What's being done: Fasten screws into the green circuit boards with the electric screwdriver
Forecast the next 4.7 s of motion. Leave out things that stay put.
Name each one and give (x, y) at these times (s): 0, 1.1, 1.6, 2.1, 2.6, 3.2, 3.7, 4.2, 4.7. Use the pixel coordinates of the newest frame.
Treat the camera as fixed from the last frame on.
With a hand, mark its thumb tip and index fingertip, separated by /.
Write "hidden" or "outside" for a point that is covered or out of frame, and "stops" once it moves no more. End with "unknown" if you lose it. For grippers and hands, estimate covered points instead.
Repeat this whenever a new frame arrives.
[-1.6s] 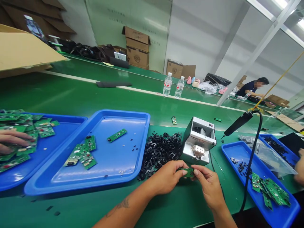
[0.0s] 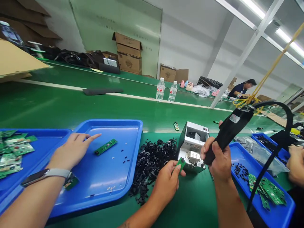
small green circuit board: (181, 164) (181, 164) (181, 164) (180, 164) (180, 164) (180, 164) (181, 164) (176, 178) (156, 125)
black electric screwdriver: (228, 133) (228, 145) (223, 144) (217, 150) (222, 141) (221, 140) (208, 136) (231, 148) (234, 150)
left hand: (183, 164)/(183, 168) (184, 163)/(184, 170) (183, 163)/(184, 170) (184, 163)/(184, 170) (182, 163)/(184, 170) (183, 163)/(184, 171) (184, 164)/(185, 171) (179, 183)/(179, 184) (154, 120)/(152, 121)
right hand: (213, 142)/(211, 131) (206, 145)/(224, 134) (200, 144)/(226, 131) (189, 151)/(206, 138) (200, 146)/(211, 139) (197, 141)/(221, 129) (183, 145)/(195, 135) (214, 153)/(222, 147) (214, 169)/(243, 160)

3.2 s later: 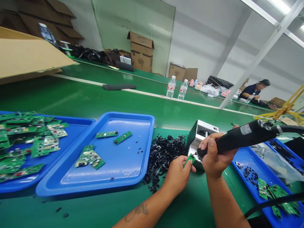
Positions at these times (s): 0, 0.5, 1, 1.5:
small green circuit board: (190, 160) (190, 160) (185, 173) (168, 121)
black electric screwdriver: (236, 139) (223, 135) (243, 149) (245, 152)
left hand: (193, 159)/(193, 167) (193, 160)/(193, 167) (188, 177)/(187, 178) (166, 117)/(163, 117)
right hand: (210, 138)/(236, 128) (196, 141)/(208, 132) (224, 152)/(233, 147) (222, 169)/(254, 163)

